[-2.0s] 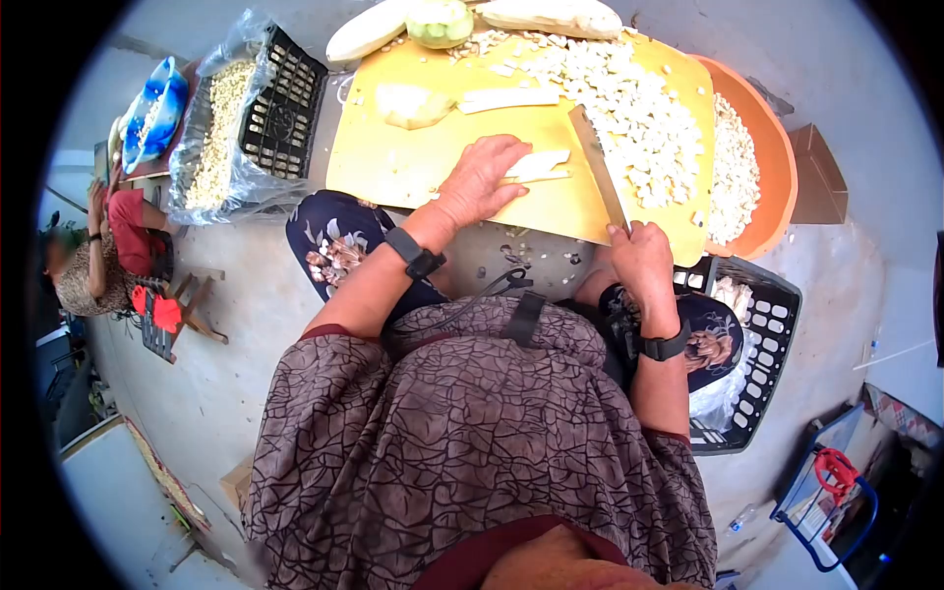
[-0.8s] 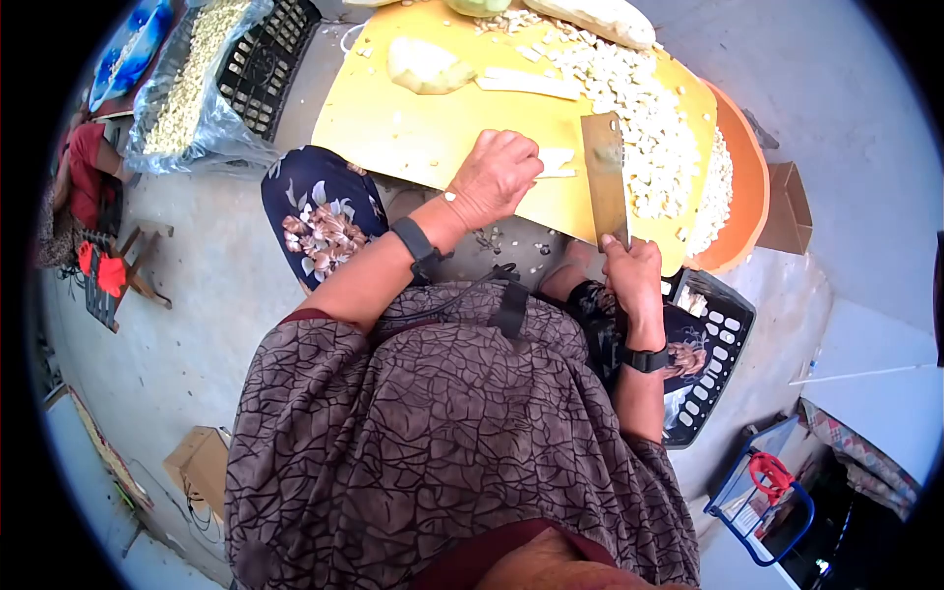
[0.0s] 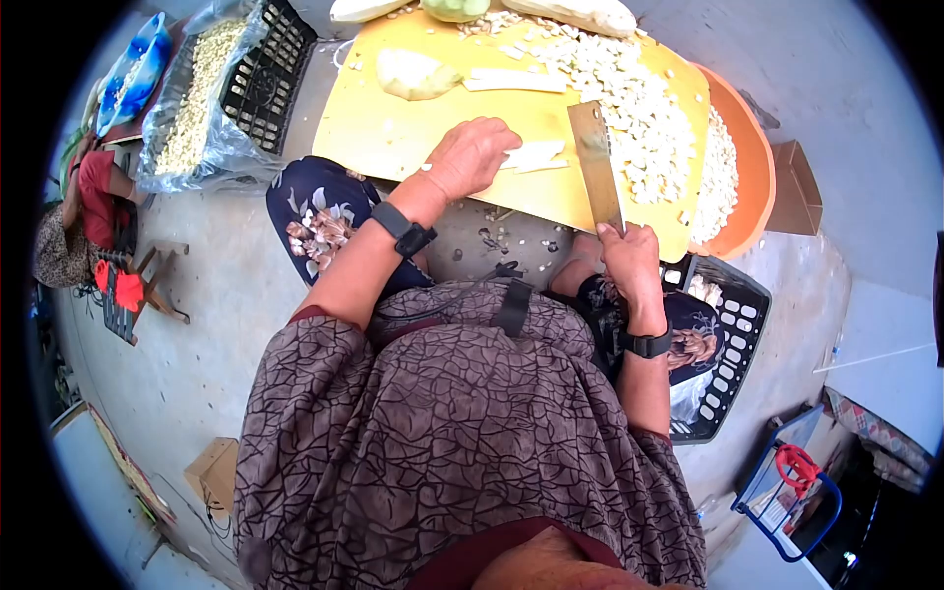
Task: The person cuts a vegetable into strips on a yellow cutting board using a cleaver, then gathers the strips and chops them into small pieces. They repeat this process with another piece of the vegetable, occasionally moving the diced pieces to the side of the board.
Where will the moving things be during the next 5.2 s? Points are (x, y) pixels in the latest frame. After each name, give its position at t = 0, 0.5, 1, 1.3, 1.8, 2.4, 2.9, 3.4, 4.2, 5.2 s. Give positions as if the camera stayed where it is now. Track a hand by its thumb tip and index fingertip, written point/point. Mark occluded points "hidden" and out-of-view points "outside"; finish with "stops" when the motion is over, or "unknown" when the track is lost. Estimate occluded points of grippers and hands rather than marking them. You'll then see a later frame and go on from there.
metal cleaver: (597, 171) (596, 171) (597, 171) (592, 172) (594, 169) (585, 176) (601, 164) (582, 162) (583, 155) (588, 164)
small bunch of pale vegetable strips: (513, 162) (515, 164) (513, 165) (519, 164) (522, 166) (533, 168) stops
single pale vegetable strip: (521, 150) (515, 147) (492, 111) stops
left hand: (499, 155)/(513, 144) (495, 149)/(509, 141) (519, 154)/(520, 131) (527, 180)/(536, 153) (529, 174)/(542, 155) (538, 172)/(551, 162) (533, 175)/(540, 163) (543, 173)/(548, 165) (549, 174)/(555, 163) (528, 171)/(530, 168)

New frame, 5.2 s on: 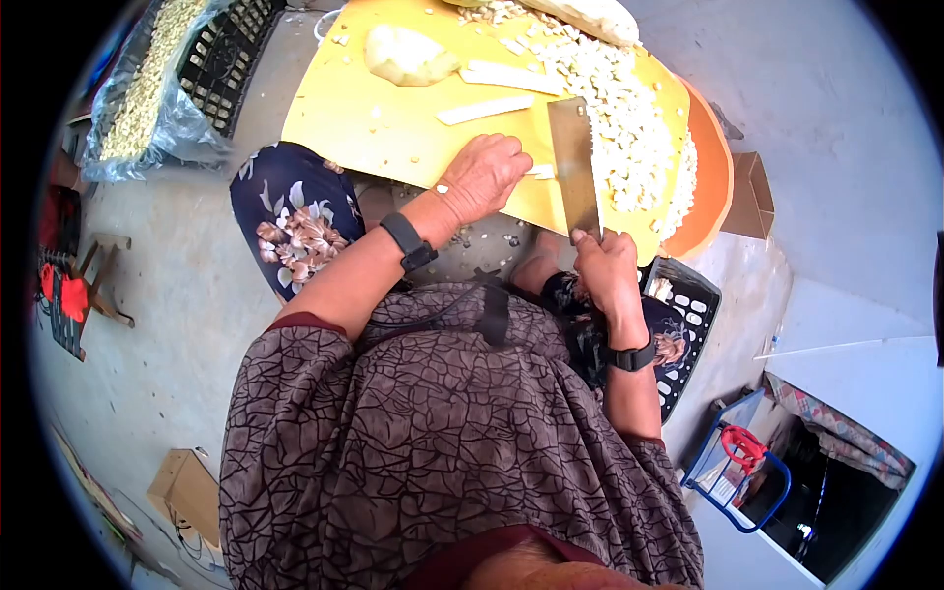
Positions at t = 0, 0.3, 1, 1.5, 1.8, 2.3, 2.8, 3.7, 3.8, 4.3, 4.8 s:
metal cleaver: (577, 171) (560, 179) (573, 186) (585, 170) (558, 201) (584, 196) (587, 193) (563, 173) (557, 170) (580, 170) (569, 178)
single pale vegetable strip: (485, 109) (485, 109) (485, 109) (485, 109) (497, 108) (517, 107) (506, 131) hidden hidden hidden hidden
bunch of long pale vegetable strips: (512, 77) (512, 77) (512, 77) (512, 77) (512, 77) (519, 77) (502, 115) (484, 137) (485, 140) (496, 150) (499, 154)
left hand: (516, 174)/(519, 171) (522, 174)/(522, 174) (537, 178)/(533, 173) (528, 170)/(537, 162) (488, 123)/(499, 109) (515, 110)/(533, 86) (495, 143)/(511, 114) (502, 163)/(517, 128) (508, 166)/(523, 131) (512, 176)/(524, 147) (518, 179)/(528, 154)
right hand: (574, 234)/(577, 251) (562, 244)/(572, 259) (569, 242)/(572, 264) (577, 218)/(568, 243) (565, 262)/(566, 264) (580, 253)/(587, 263) (582, 250)/(584, 257) (569, 228)/(577, 244) (564, 227)/(571, 244) (581, 227)/(585, 241) (581, 241)/(582, 249)

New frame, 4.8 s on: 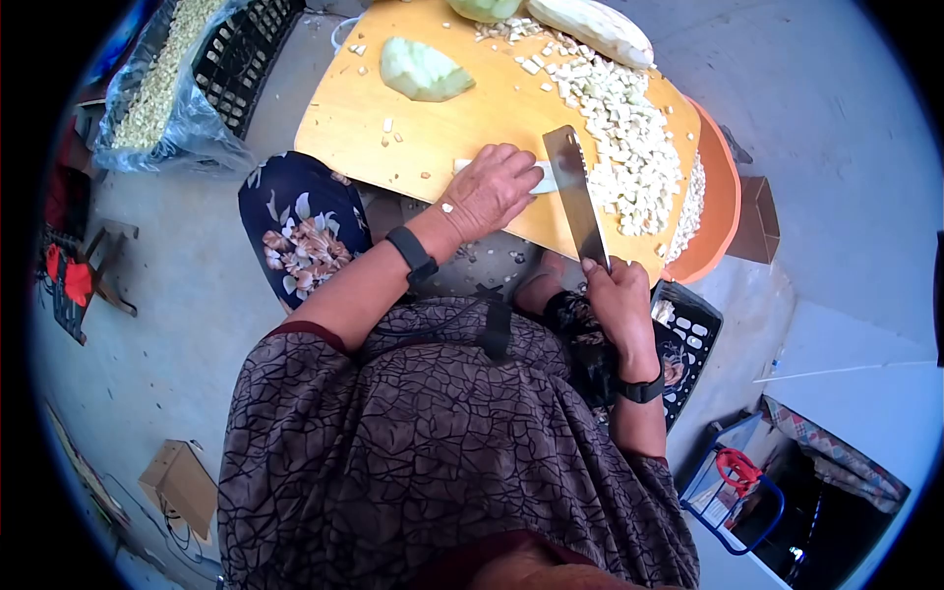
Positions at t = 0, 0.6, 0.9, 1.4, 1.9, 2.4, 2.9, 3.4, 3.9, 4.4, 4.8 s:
metal cleaver: (577, 201) (565, 183) (571, 188) (579, 196) (562, 180) (579, 177) (556, 179) (580, 173) (553, 176) (565, 163) (550, 180)
left hand: (526, 199)/(537, 175) (523, 200)/(536, 171) (523, 199)/(536, 170) (525, 200)/(536, 178) (526, 202)/(537, 176) (515, 205)/(528, 171) (517, 200)/(528, 173) (523, 194)/(534, 168) (526, 197)/(533, 178) (511, 196)/(520, 161) (514, 202)/(524, 168)
right hand: (586, 264)/(586, 271) (574, 246)/(584, 258) (580, 252)/(588, 266) (585, 258)/(591, 271) (568, 241)/(576, 254) (578, 242)/(582, 261) (561, 241)/(571, 259) (578, 238)/(583, 257) (562, 240)/(572, 256) (566, 225)/(570, 247) (560, 244)/(570, 261)

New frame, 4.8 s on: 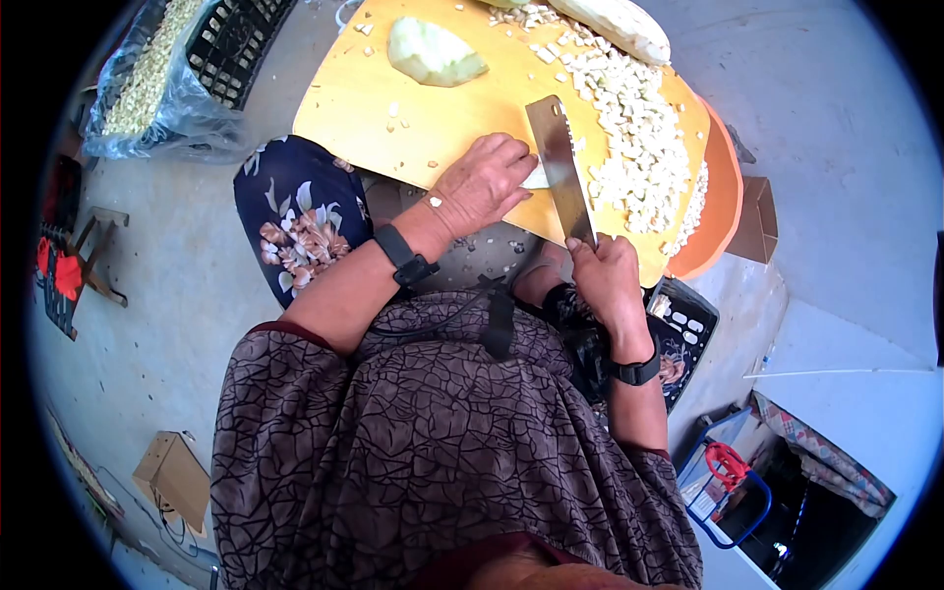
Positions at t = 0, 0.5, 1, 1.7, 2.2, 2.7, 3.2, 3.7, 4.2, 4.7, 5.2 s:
metal cleaver: (562, 174) (567, 143) (556, 169) (578, 149) (543, 157) (591, 158) (588, 185) (616, 160) (561, 172) (543, 159) (558, 153)
bunch of long pale vegetable strips: (516, 173) (515, 176) (515, 170) (527, 172) (518, 173) (518, 169) (509, 152) (536, 170) (530, 168) stops
left hand: (524, 196)/(536, 161) (522, 198)/(535, 160) (513, 192)/(524, 160) (527, 193)/(534, 164) (526, 194)/(526, 171) (521, 181)/(521, 166) (508, 161)/(509, 145) (527, 185)/(536, 154) (514, 181)/(524, 167) (513, 181)/(522, 171) (502, 168)/(513, 160)
right hand: (570, 241)/(578, 259) (563, 208)/(566, 227) (563, 238)/(573, 252) (578, 215)/(582, 236) (556, 226)/(564, 240) (589, 225)/(588, 246) (601, 245)/(606, 256) (612, 222)/(613, 239) (568, 239)/(576, 255) (556, 228)/(565, 241) (567, 223)/(575, 240)

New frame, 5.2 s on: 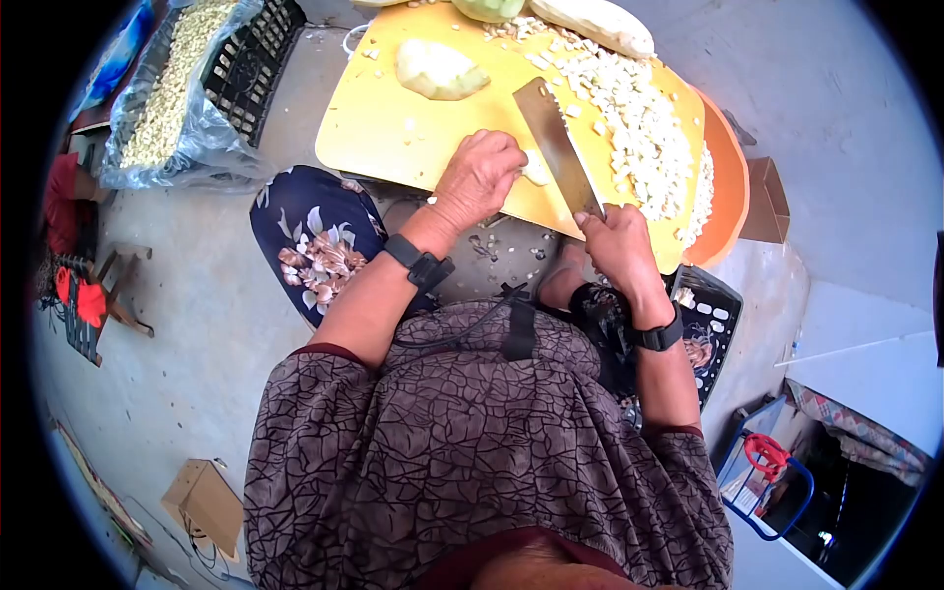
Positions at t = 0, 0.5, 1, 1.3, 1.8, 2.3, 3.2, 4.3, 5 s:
metal cleaver: (561, 152) (538, 161) (570, 140) (528, 189) (625, 145) (602, 146) (587, 158) (594, 150) (587, 154)
bunch of long pale vegetable strips: (531, 168) (528, 172) (529, 170) (571, 159) hidden hidden hidden hidden hidden
peeled pale green vegetable wedge: (440, 71) (440, 71) (440, 71) (440, 71) (437, 74) (492, 113) (524, 112) (528, 145) (535, 159)
left hand: (510, 173)/(519, 163) (510, 172)/(519, 166) (507, 143)/(518, 130) (455, 84)/(464, 66) (430, 91)/(431, 51) (499, 121)/(511, 81) (607, 176)/(600, 168) (536, 157)/(546, 134) (545, 160)/(551, 139)
right hand: (578, 217)/(588, 235) (559, 228)/(570, 241) (579, 205)/(586, 219) (565, 244)/(575, 249) (627, 199)/(630, 219) (613, 200)/(622, 212) (612, 215)/(616, 213) (601, 206)/(603, 226) (594, 209)/(599, 212)

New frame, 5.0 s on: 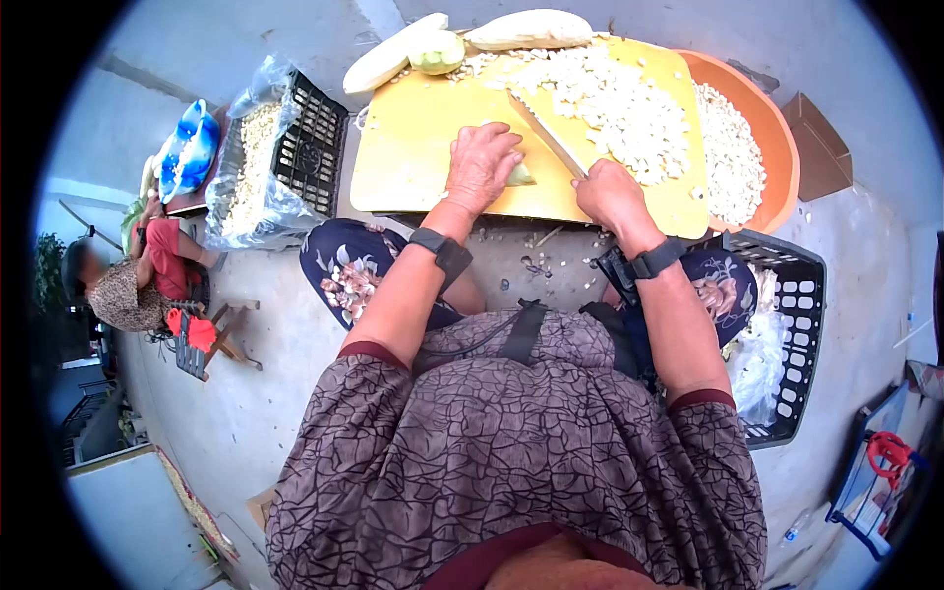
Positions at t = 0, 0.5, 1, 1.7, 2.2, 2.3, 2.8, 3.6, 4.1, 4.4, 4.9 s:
metal cleaver: (550, 140) (559, 139) (554, 151) (548, 163) (532, 159) (537, 155) (546, 156) (523, 177) (533, 188) stops
left hand: (514, 158)/(515, 140) (494, 172)/(498, 139) (490, 169)/(493, 141) (495, 172)/(497, 144) (515, 175)/(513, 148) (515, 176)/(513, 149) (513, 181)/(516, 158) (512, 196)/(517, 175) stops
right hand: (575, 185)/(589, 189) (583, 185)/(597, 199) (583, 192)/(596, 209) (580, 195)/(591, 205) (571, 193)/(583, 191) (572, 189)/(583, 190) (576, 191)/(583, 192) (584, 219)/(580, 191) (596, 231)/(592, 201) (595, 231)/(589, 202) (591, 224)/(589, 214)

